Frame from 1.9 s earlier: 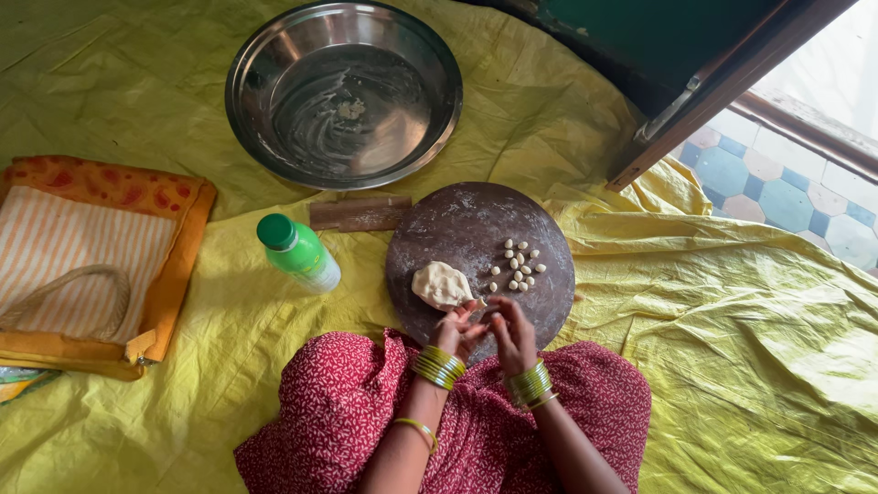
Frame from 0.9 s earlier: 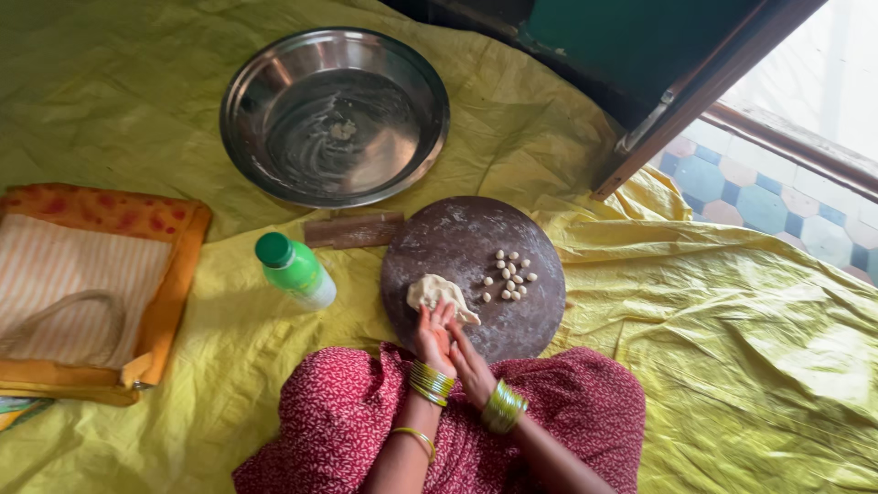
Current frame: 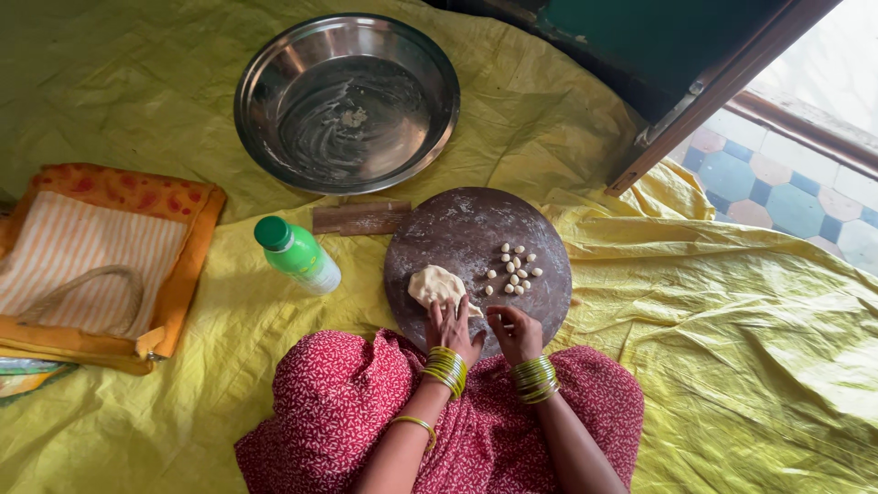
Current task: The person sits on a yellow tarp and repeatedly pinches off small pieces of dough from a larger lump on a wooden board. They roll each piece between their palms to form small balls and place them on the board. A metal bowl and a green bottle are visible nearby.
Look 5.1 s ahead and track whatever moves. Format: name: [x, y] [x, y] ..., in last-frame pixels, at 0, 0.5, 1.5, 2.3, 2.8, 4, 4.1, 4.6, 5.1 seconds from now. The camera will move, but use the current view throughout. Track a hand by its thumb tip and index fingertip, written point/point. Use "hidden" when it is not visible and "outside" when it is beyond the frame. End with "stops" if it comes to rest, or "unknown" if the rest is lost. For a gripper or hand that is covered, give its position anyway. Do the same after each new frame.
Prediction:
small dough piece: [494, 316] [504, 302] [491, 311] [480, 314] [478, 314] [474, 314] [474, 314] [491, 313] [496, 308]
left hand: [483, 335]/[462, 291] [461, 308]/[464, 296] [467, 318]/[469, 312] [470, 317]/[470, 311] [477, 315]/[477, 314] [470, 314]/[473, 310] [468, 316]/[475, 312] [459, 309]/[470, 314] [459, 311]/[468, 315]
right hand: [492, 316]/[490, 308] [510, 301]/[502, 301] [497, 315]/[492, 309] [491, 316]/[487, 310] [486, 321]/[486, 309] [477, 325]/[477, 309] [479, 322]/[477, 308] [490, 317]/[491, 312] [499, 313]/[499, 304]

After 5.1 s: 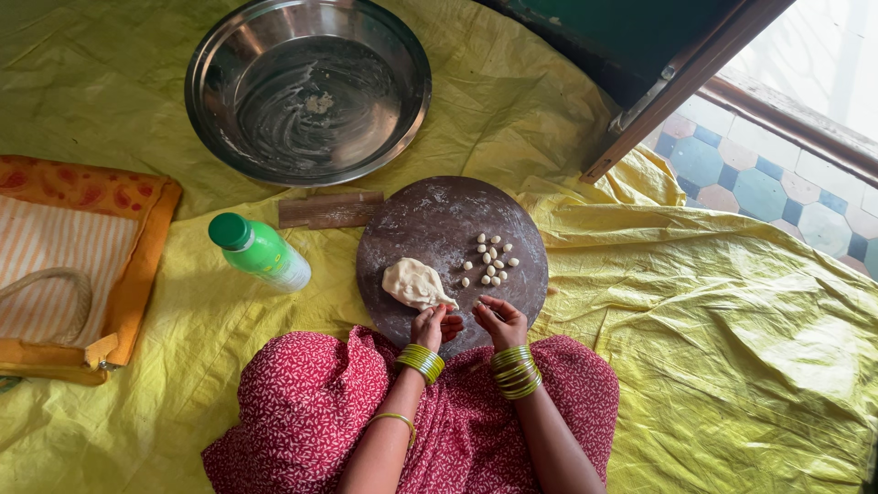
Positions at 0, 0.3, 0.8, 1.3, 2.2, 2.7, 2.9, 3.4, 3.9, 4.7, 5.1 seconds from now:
small dough piece: [479, 302] [479, 300] [477, 305] [472, 311] [460, 315] [468, 317] hidden hidden hidden hidden hidden
left hand: [441, 305]/[451, 308] [446, 308]/[452, 309] [448, 308]/[453, 309] [449, 309]/[454, 310] [456, 311]/[458, 313] [441, 308]/[448, 305] [407, 296]/[414, 290] [401, 295]/[403, 288] [435, 304]/[441, 297] [419, 300]/[425, 295] [410, 300]/[415, 296]
right hand: [482, 306]/[482, 297] [482, 305]/[481, 297] [480, 308]/[479, 302] [474, 313]/[473, 308] [461, 320]/[461, 318] [471, 316]/[464, 322] [478, 302]/[482, 295] [447, 324]/[437, 293] [451, 314]/[454, 299] [447, 315]/[449, 299] [480, 301]/[482, 279]

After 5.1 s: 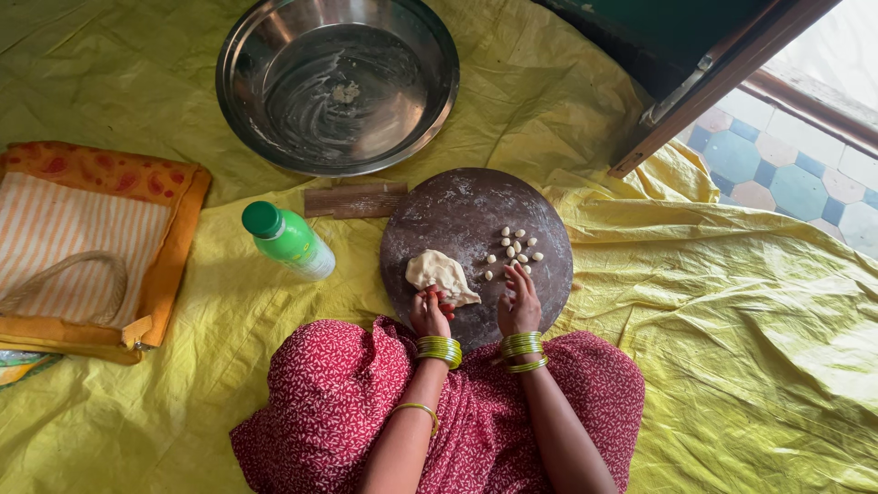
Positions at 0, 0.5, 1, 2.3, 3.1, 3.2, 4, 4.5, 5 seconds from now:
small dough piece: hidden hidden [473, 313] hidden hidden hidden [440, 305] [471, 298] [478, 301]
left hand: [431, 292]/[436, 288] [455, 295]/[453, 287] [447, 284]/[446, 277] [422, 263]/[457, 251] [407, 258]/[439, 235] [414, 264]/[459, 242] [407, 273]/[439, 257] [465, 294]/[475, 296] [479, 305]/[481, 298]
right hand: [502, 295]/[504, 273] [469, 303]/[474, 296] [479, 314]/[474, 321] [423, 319]/[441, 275] [392, 341]/[420, 277] [385, 339]/[408, 277] [461, 315]/[444, 310] [481, 308]/[483, 294] [480, 308]/[480, 297]

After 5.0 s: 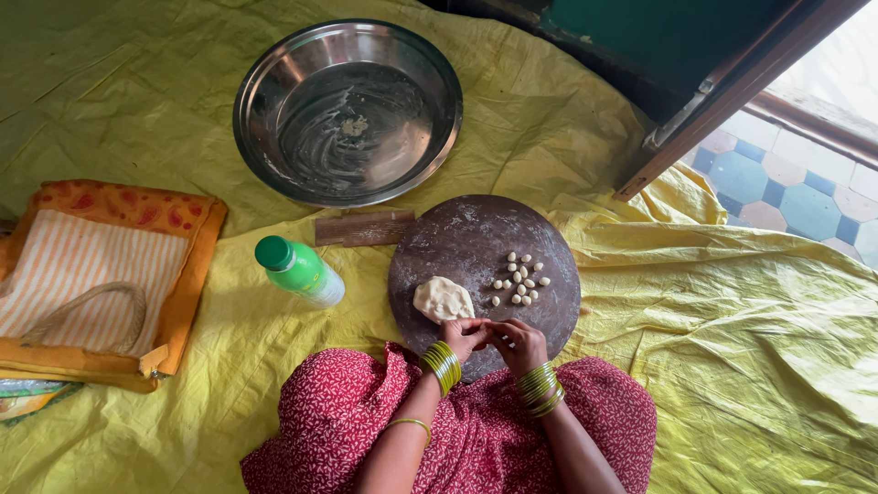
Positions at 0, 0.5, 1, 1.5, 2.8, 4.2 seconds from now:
large dough lump: [443, 299] [443, 299] [445, 298] [443, 297] [434, 284] [444, 297]
left hand: [488, 329]/[490, 322] [477, 328]/[485, 325] [423, 294]/[429, 288] [454, 311]/[459, 298] [416, 296]/[465, 279] [451, 296]/[455, 294]
right hand: [489, 333]/[489, 322] [501, 342]/[496, 342] [451, 344]/[462, 298] [484, 307]/[484, 301] [408, 347]/[433, 299] [477, 334]/[485, 310]

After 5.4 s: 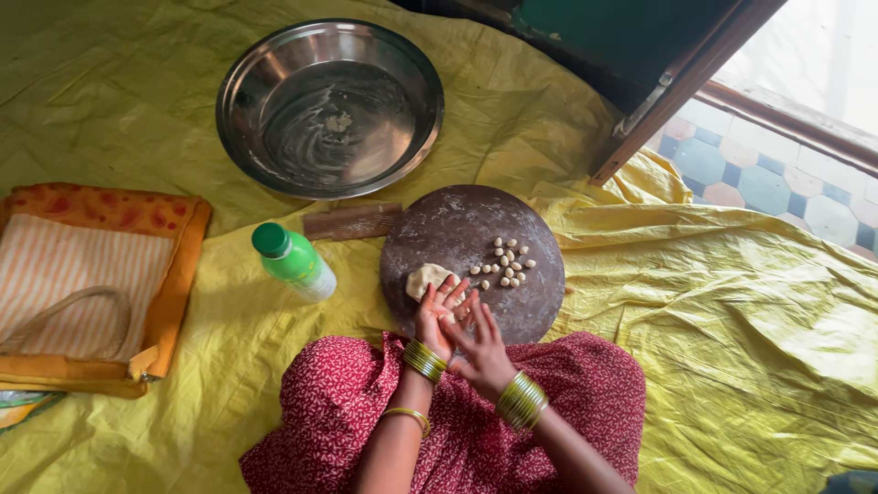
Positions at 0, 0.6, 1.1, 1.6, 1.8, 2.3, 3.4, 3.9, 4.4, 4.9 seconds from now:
small dough piece: [450, 318] hidden hidden hidden hidden hidden [468, 320] stops
left hand: [428, 288]/[452, 283] [418, 286]/[452, 270] [439, 293]/[474, 283] [421, 309]/[461, 275] [435, 292]/[467, 283] [425, 322]/[469, 282] [460, 312]/[471, 315] [479, 317]/[480, 320] [477, 322]/[466, 311] [475, 322]/[473, 317]
right hand: [443, 363]/[449, 314] [427, 380]/[442, 323] [451, 277]/[471, 242] [431, 315]/[447, 269] [455, 279]/[475, 244] [422, 330]/[428, 280] [491, 315]/[488, 309] [483, 322]/[484, 311] [483, 325]/[481, 317] [481, 325]/[478, 315]

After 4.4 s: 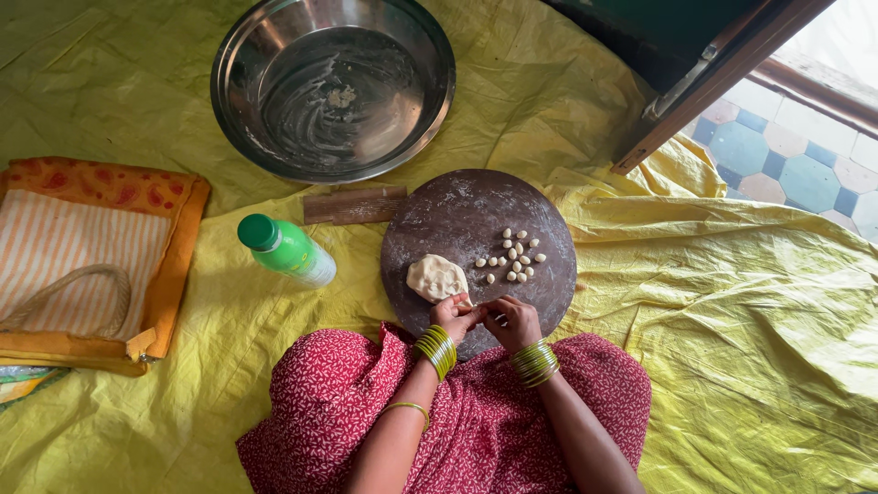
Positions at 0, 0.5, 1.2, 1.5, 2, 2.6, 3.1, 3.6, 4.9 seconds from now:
left hand: [481, 308]/[470, 297] [479, 309]/[476, 303] [429, 278]/[435, 276] [427, 291]/[425, 274] [458, 288]/[467, 273] [449, 274]/[479, 263] [426, 277]/[477, 256] [390, 283]/[431, 248] [394, 290]/[415, 275]
right hand: [485, 315]/[484, 306] [482, 315]/[480, 305] [491, 300]/[484, 285] [477, 312]/[455, 278] [483, 276]/[480, 264] [454, 267]/[467, 236] [435, 331]/[446, 277] [427, 345]/[416, 296] [458, 313]/[450, 285]

